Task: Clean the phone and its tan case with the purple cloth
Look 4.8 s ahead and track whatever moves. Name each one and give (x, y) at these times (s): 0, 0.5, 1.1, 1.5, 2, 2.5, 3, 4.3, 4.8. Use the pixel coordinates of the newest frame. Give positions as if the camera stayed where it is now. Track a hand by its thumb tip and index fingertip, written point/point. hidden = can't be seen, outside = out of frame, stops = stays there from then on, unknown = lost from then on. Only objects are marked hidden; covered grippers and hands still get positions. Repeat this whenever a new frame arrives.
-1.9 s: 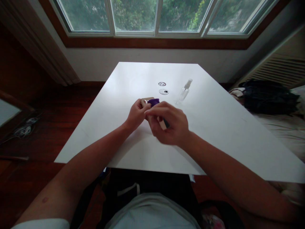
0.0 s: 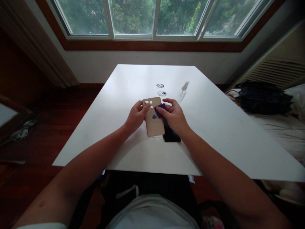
tan phone case: (153, 116) (153, 121) (157, 109) (155, 119) (154, 116) (148, 114) (147, 114) (151, 117) (150, 116)
purple cloth: (161, 109) (157, 114) (171, 102) (165, 107) (160, 102) (152, 104) (155, 105) stops
left hand: (152, 103)/(149, 107) (149, 100)/(147, 109) (146, 104)/(145, 101) (156, 116)/(153, 119) (155, 113)/(155, 113) (152, 106)/(148, 109) (150, 106)/(148, 107) (154, 109)/(152, 109) (154, 108)/(151, 109)
right hand: (157, 108)/(163, 101) (154, 114)/(155, 106) (167, 102)/(168, 100) (161, 107)/(161, 105) (165, 106)/(164, 102) (160, 116)/(155, 113) (159, 109)/(159, 104) (157, 107)/(164, 107) (158, 108)/(163, 103)

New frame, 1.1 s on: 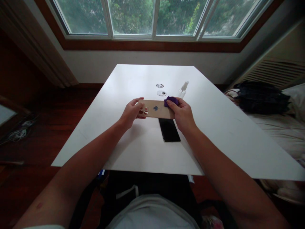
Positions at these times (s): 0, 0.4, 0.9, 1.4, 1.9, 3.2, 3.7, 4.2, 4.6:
tan phone case: (157, 109) (155, 118) (154, 116) (148, 113) (147, 114) (151, 116) (150, 115) (150, 114) (149, 117)
purple cloth: (171, 101) (165, 106) (160, 101) (152, 103) (155, 104) (155, 106) (157, 105) (154, 109) (159, 103)
left hand: (146, 103)/(145, 100) (156, 115)/(153, 118) (156, 112)/(155, 113) (152, 105)/(148, 108) (150, 106)/(148, 106) (154, 108)/(152, 109) (154, 107)/(151, 108) (149, 102)/(149, 108) (150, 104)/(151, 110)
right hand: (167, 101)/(168, 99) (161, 107)/(161, 104) (165, 105)/(164, 102) (160, 115)/(155, 112) (159, 108)/(159, 104) (157, 107)/(165, 106) (158, 107)/(163, 102) (155, 112)/(158, 104) (160, 106)/(164, 99)

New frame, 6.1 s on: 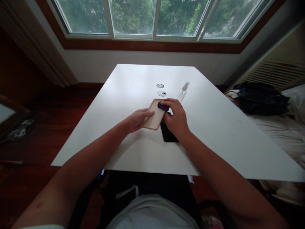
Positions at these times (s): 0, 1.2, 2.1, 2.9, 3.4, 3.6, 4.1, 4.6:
tan phone case: (155, 114) (158, 110) (158, 111) (156, 109) (155, 108) (154, 107) (155, 113) (149, 109)
purple cloth: (163, 106) (165, 105) (166, 104) (158, 115) (156, 118) (158, 115) (161, 113) (154, 121)
left hand: (157, 111)/(160, 112) (158, 110)/(156, 109) (155, 109)/(154, 108) (152, 106)/(151, 109) (149, 104)/(149, 109) (151, 104)/(150, 108) (152, 107)/(150, 112) (144, 100)/(146, 109)
right hand: (166, 112)/(160, 104) (163, 105)/(167, 100) (163, 107)/(163, 104) (158, 111)/(158, 108) (155, 116)/(156, 109) (159, 111)/(161, 104) (161, 108)/(161, 103) (151, 120)/(150, 114)

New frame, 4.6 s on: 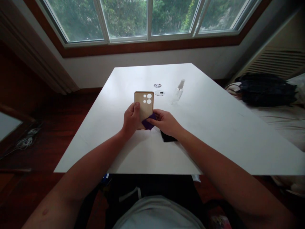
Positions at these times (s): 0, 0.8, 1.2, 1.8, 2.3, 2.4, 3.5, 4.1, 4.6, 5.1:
tan phone case: (144, 110) (142, 105) (140, 110) (145, 112) (152, 113) (151, 119) (147, 134) (143, 138) (141, 136) (140, 139)
purple cloth: (150, 122) (160, 111) (158, 112) (157, 108) (159, 112) (157, 113) (150, 119) (152, 117) (142, 127) (145, 123)
left hand: (138, 102)/(141, 110) (152, 110)/(149, 120) (157, 121)/(153, 128) (157, 127)/(159, 127) (155, 119)/(153, 116) (155, 117)/(149, 116) (144, 104)/(156, 106) (145, 104)/(147, 119) (138, 102)/(142, 117) (143, 105)/(142, 119)
right hand: (147, 121)/(147, 115) (157, 107)/(156, 103) (156, 109)/(154, 103) (157, 109)/(153, 99) (156, 108)/(157, 105) (154, 110)/(153, 107) (147, 119)/(145, 114) (147, 118)/(148, 114) (139, 136)/(136, 127) (142, 126)/(140, 119)

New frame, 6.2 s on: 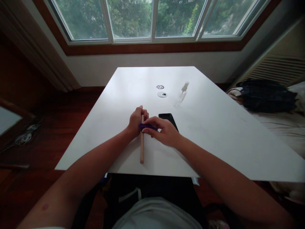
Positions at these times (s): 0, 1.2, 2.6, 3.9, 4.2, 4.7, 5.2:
purple cloth: (148, 127) (149, 122) (147, 130) (146, 134) (145, 131) (147, 126) (148, 120)
left hand: (143, 104)/(143, 117) (144, 105)/(146, 119) (141, 103)/(145, 119) (139, 101)/(145, 117) (141, 101)/(146, 118) (141, 101)/(145, 118) (147, 103)/(150, 122)
right hand: (144, 132)/(143, 125) (146, 126)/(145, 120) (144, 134)/(143, 128) (144, 139)/(141, 133) (143, 134)/(140, 128) (145, 129)/(143, 124) (148, 122)/(146, 118)

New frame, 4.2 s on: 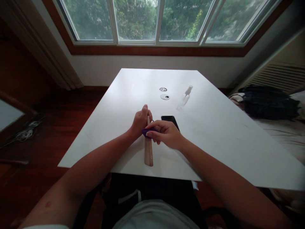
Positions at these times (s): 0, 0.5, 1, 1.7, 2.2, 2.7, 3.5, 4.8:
tan phone case: (148, 140) (148, 140) (149, 143) (149, 140) (148, 139) (150, 142) (148, 137) (157, 125)
purple cloth: (150, 132) (152, 128) (153, 122) (152, 128) (152, 134) (155, 122) (151, 137) (166, 116)
left hand: (147, 103)/(150, 120) (147, 102)/(150, 120) (153, 105)/(154, 123) (148, 104)/(150, 120) (148, 104)/(151, 121) (151, 106)/(154, 121) (149, 105)/(151, 119) (152, 122)/(155, 110)
right hand: (148, 135)/(145, 129) (150, 130)/(148, 125) (153, 124)/(151, 120) (149, 131)/(147, 126) (150, 137)/(147, 132) (153, 123)/(151, 119) (147, 142)/(145, 137) (160, 118)/(163, 117)

